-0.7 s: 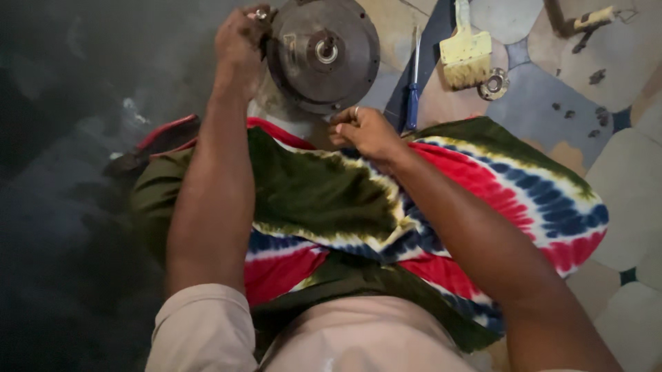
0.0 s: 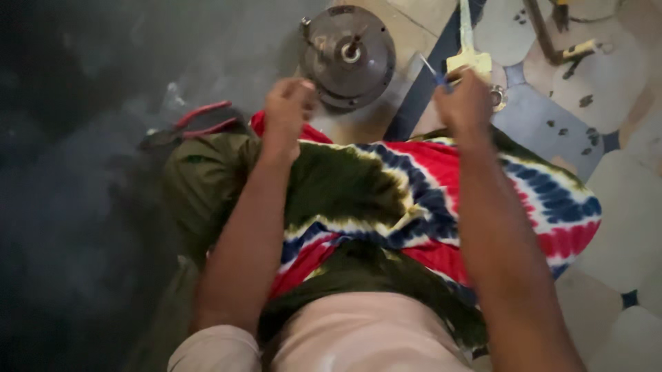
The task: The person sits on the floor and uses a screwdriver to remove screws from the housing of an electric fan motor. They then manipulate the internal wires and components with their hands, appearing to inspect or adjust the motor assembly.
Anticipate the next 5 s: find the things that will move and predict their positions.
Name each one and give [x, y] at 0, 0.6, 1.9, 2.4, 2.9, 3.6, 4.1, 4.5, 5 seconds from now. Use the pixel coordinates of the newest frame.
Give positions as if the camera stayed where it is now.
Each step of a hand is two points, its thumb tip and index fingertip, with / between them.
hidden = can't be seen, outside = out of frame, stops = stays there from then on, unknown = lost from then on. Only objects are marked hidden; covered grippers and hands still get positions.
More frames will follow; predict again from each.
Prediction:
blue-handled screwdriver: [439, 77] [403, 100] [396, 74] hidden hidden [380, 87] [377, 84] [377, 86] [383, 85]
round metal fan motor housing: [346, 58] [346, 58] [350, 78] [343, 90] [337, 87] [353, 81] [350, 86] [354, 87] [362, 89]
left hand: [310, 81]/[308, 82] [339, 124]/[346, 106] [309, 77]/[318, 89] [307, 80]/[316, 78] [323, 89]/[330, 87] [350, 97]/[361, 95] [351, 97]/[361, 93] [355, 99]/[364, 99] [342, 83]/[340, 83]
right hand: [439, 86]/[452, 74] [414, 102]/[422, 83] [378, 85]/[392, 65] unknown

